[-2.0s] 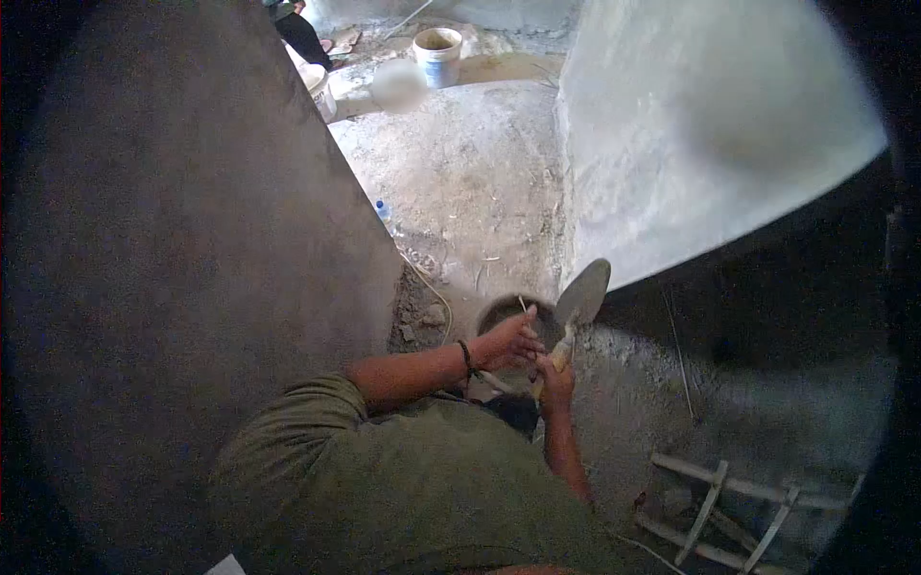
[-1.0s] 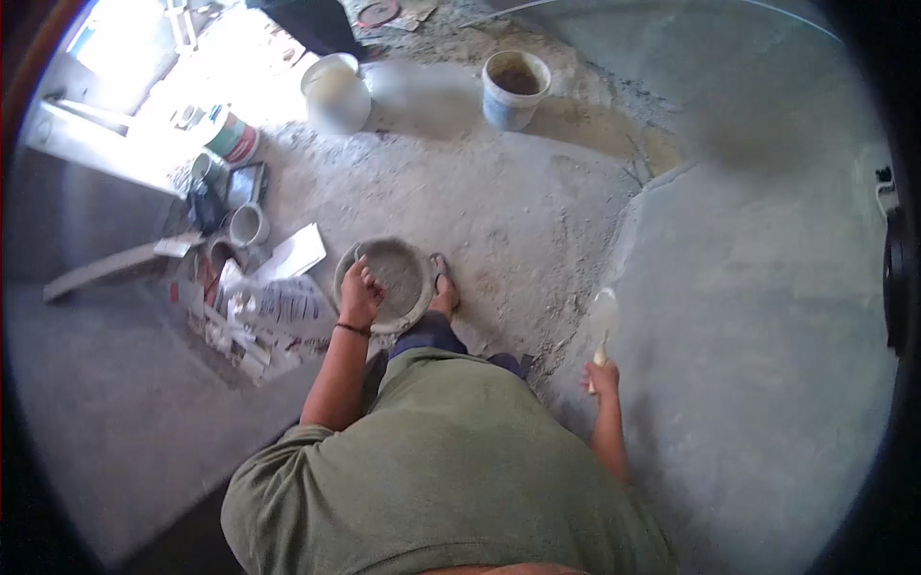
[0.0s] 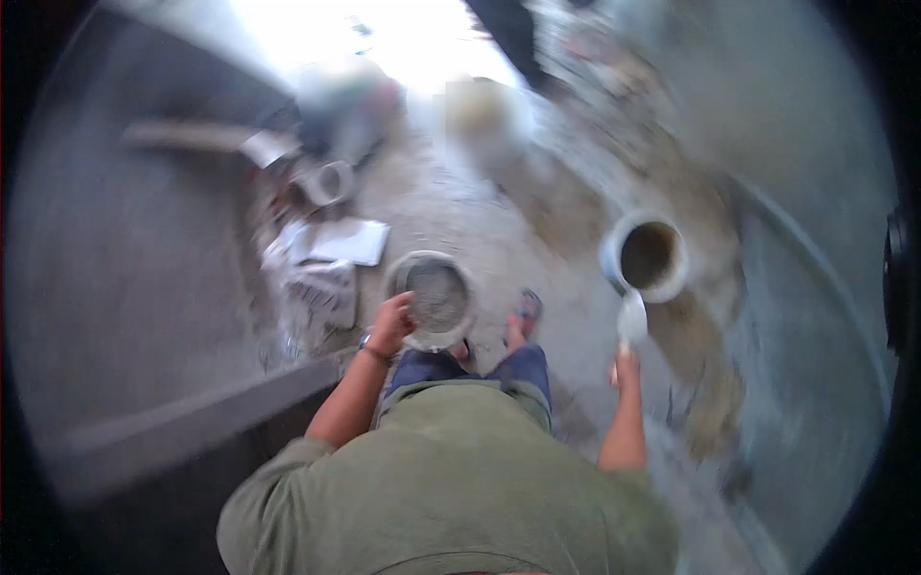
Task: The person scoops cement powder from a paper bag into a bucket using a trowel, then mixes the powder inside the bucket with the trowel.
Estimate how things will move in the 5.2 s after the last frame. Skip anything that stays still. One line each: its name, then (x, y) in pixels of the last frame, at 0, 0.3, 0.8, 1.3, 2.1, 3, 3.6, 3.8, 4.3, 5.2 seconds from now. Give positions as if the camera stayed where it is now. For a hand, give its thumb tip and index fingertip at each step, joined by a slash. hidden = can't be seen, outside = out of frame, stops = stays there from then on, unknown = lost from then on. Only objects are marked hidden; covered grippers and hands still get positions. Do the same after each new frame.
trowel with wooden handle: (630, 326) (656, 287) (619, 351) (632, 337) (628, 271) (567, 265) (357, 209) (335, 213) (340, 250) (374, 270)
grey cement-coated bucket with wire handle: (430, 299) (475, 286) (491, 290) (489, 278) (427, 265) (355, 273) (317, 278) (334, 277) (370, 285) (366, 280)
left hand: (409, 299)/(412, 299) (432, 286)/(431, 293) (449, 291)/(453, 295) (445, 273)/(450, 276) (428, 274)/(426, 283) (364, 281)/(366, 284) (330, 292)/(331, 292) (348, 289)/(347, 287) (372, 312)/(374, 315) (378, 295)/(376, 296)
right hand: (617, 349)/(617, 353) (645, 307)/(650, 305) (613, 351)/(617, 348) (623, 350)/(626, 351) (634, 286)/(638, 283) (575, 291)/(584, 276) (368, 207)/(372, 211) (348, 209)/(350, 211) (350, 237)/(347, 233) (378, 262)/(380, 256)

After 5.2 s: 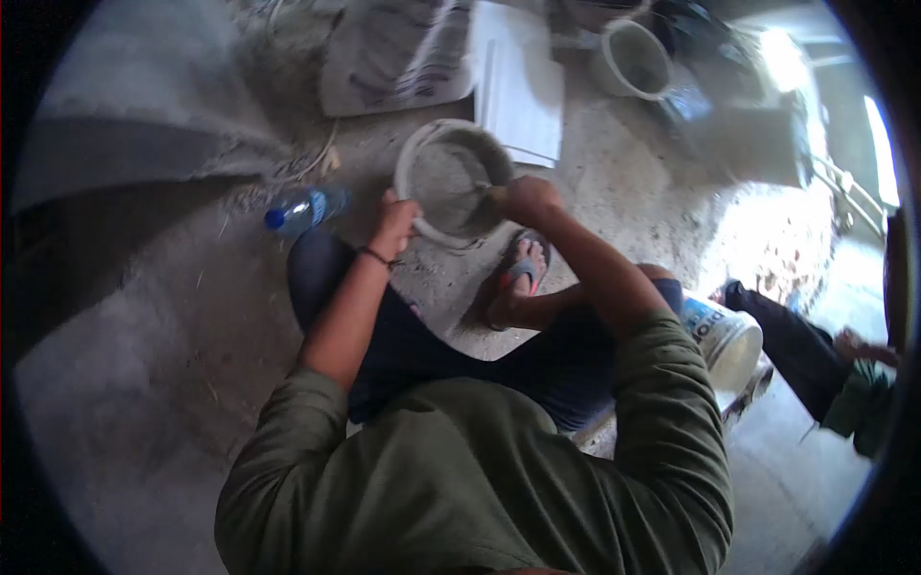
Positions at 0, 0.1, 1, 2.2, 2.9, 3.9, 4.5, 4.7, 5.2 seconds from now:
trowel with wooden handle: (478, 188) (471, 194) (485, 182) (655, 76) (655, 83) (635, 83) (615, 90) (613, 91) (637, 85)
grey cement-coated bucket with wire handle: (453, 183) (454, 183) (453, 168) (441, 173) stops
plastic water bottle with blue cap: (305, 210) (305, 210) (305, 210) (305, 210) (305, 210) (245, 226) (257, 256) (259, 257) (317, 213)
left hand: (416, 209)/(410, 198) (419, 209)/(411, 199) (419, 201)/(411, 191) (397, 205)/(398, 201) (389, 189)/(386, 186) (197, 255)/(186, 261) (213, 277)/(201, 283) (214, 281)/(200, 289) (223, 109)/(212, 123)
right hand: (502, 205)/(514, 202) (498, 206)/(511, 198) (520, 197)/(533, 188) (659, 88)/(665, 107) (660, 102)/(671, 100) (645, 119)/(649, 121) (622, 131)/(628, 135) (623, 133)/(627, 135) (635, 129)/(634, 133)

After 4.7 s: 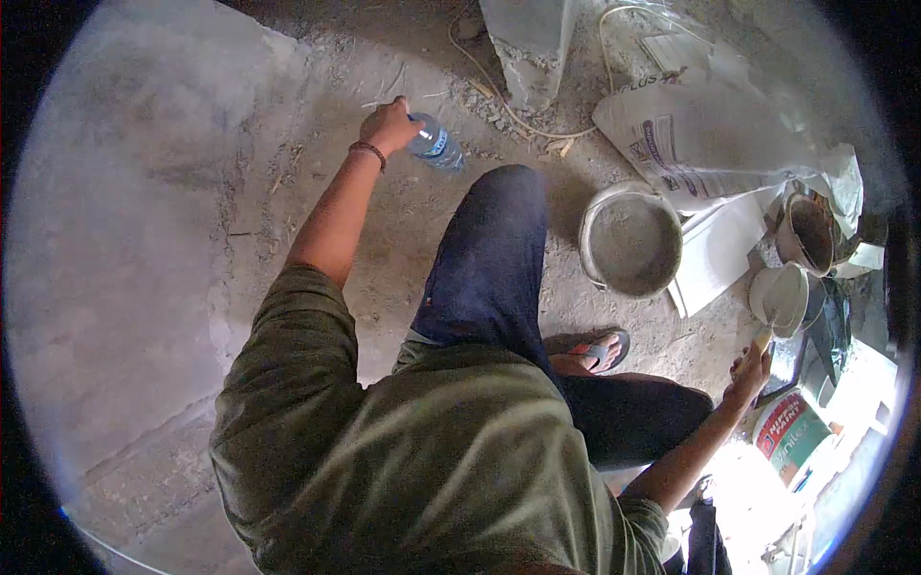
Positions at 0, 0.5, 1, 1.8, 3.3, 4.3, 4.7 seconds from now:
trowel with wooden handle: (774, 313) (788, 324) (777, 361) (804, 381) (782, 350) (705, 348) (714, 341)
plastic water bottle with blue cap: (433, 142) (501, 163) (501, 163) (501, 163) (516, 155) (648, 6) outside
white and brown paper cement bag: (704, 134) (704, 134) (751, 169) (721, 139) (747, 127) stops
left hand: (422, 123)/(402, 113) (657, 78)/(625, 63) (829, 224)/(824, 227) (794, 85)/(779, 70) (561, 107)/(542, 93) outside outside
right hand: (756, 341)/(755, 345) (765, 347)/(760, 348) (753, 389)/(745, 390) (784, 400)/(779, 405) (764, 402)/(765, 405) (687, 386)/(684, 396) (697, 371)/(692, 385)

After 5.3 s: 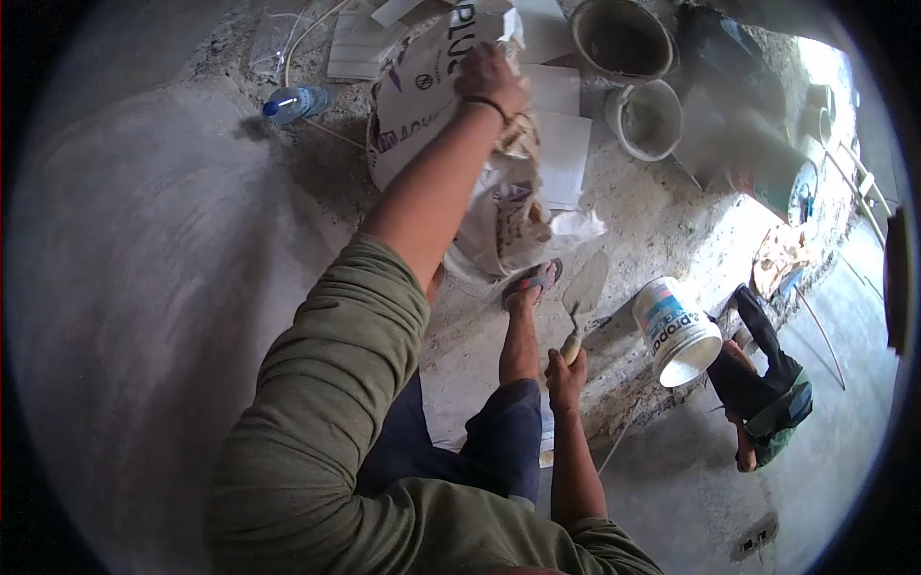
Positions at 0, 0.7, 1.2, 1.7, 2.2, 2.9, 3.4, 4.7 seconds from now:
trowel with wooden handle: (577, 306) (535, 72) (499, 104) (526, 82) (530, 122) (559, 106) (523, 186) (570, 293)
white and brown paper cement bag: (460, 129) (383, 197) (391, 195) (402, 189) (409, 188) (417, 161) (453, 157) (568, 124)
left hand: (524, 74)/(489, 47) (334, 272)/(322, 257) (316, 247)/(313, 239) (297, 228)/(297, 225) (344, 197)/(299, 197) (318, 141)/(317, 142) outside (466, 346)/(458, 339)
right hand: (555, 352)/(562, 353) (507, 122)/(520, 136) (497, 170)/(508, 169) (506, 152)/(514, 148) (509, 187)/(528, 181) (526, 176)/(533, 164) (457, 232)/(476, 222) (558, 331)/(567, 323)

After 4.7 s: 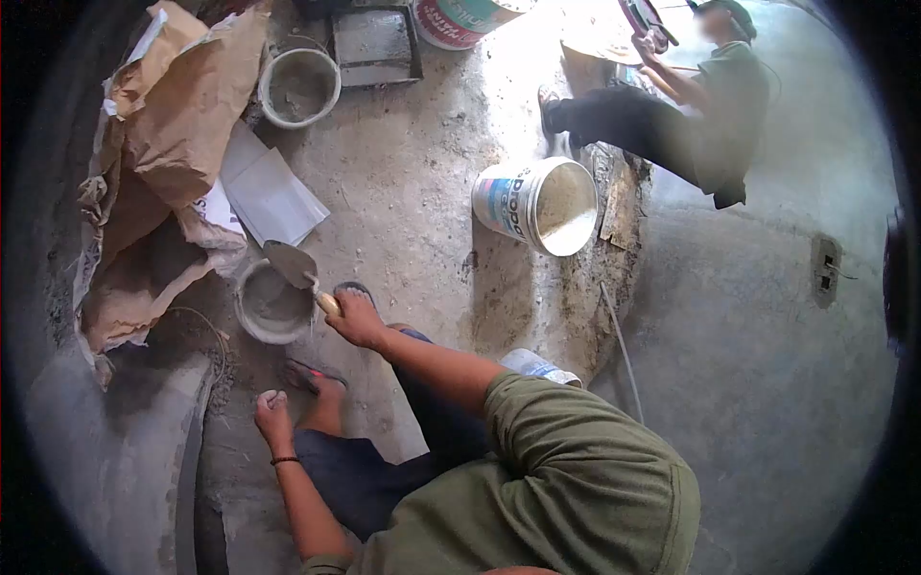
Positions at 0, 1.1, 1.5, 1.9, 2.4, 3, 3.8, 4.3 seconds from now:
trowel with wooden handle: (307, 279) (266, 283) (265, 290) (264, 289) (262, 278) (190, 280) (210, 276) (228, 240)
white and brown paper cement bag: (158, 187) (154, 224) (151, 225) (151, 225) (151, 225) (151, 225) (156, 253) (156, 204)
left hand: (276, 393)/(272, 392) (190, 297)/(199, 297) (209, 285)/(212, 294) (217, 287)/(218, 293) (216, 289)/(216, 286) (216, 315)/(214, 318) (213, 304)/(213, 302) (219, 231)/(213, 233)
right hand: (329, 317)/(337, 303) (290, 302)/(298, 290) (292, 310)/(297, 298) (288, 310)/(295, 296) (285, 303)/(294, 287) (212, 287)/(218, 273) (231, 278)/(239, 273) (251, 261)/(252, 256)

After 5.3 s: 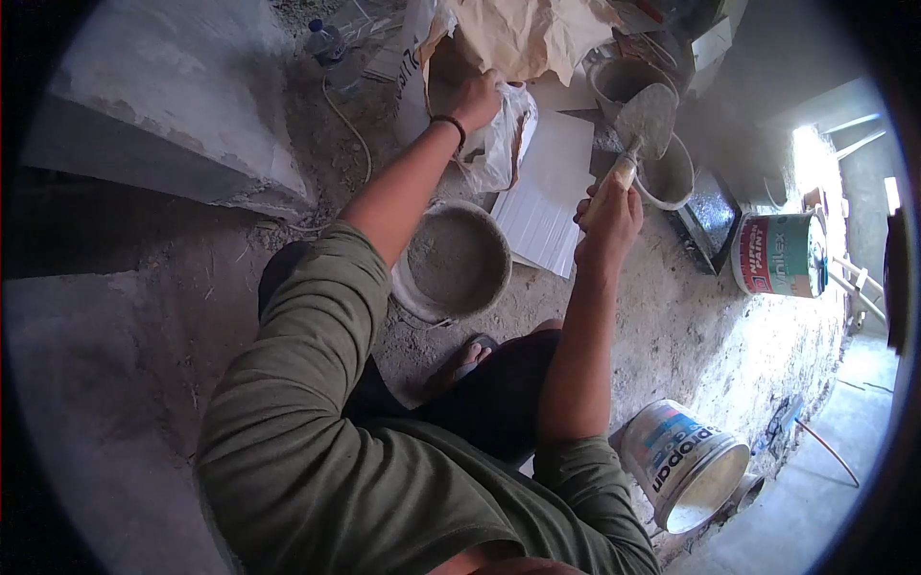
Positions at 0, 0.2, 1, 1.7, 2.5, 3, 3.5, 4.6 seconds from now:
trowel with wooden handle: (639, 139) (640, 137) (563, 96) (509, 128) (491, 109) (515, 130) (505, 119) (449, 121)
grey cement-coated bucket with wire handle: (452, 262) (452, 262) (452, 262) (440, 265) (434, 253) stops
left hand: (499, 91)/(499, 86) (538, 98)/(539, 95) (441, 130)/(435, 137) (395, 272)/(390, 266) (353, 134)/(335, 133) (412, 147)/(385, 149) (423, 80)/(412, 91) (387, 107)/(373, 121)
right hand: (617, 176)/(609, 180) (618, 174)/(611, 177) (562, 162)/(561, 162) (513, 142)/(524, 157) (492, 130)/(505, 130) (508, 135)/(527, 137) (498, 130)/(508, 131) (448, 128)/(464, 134)

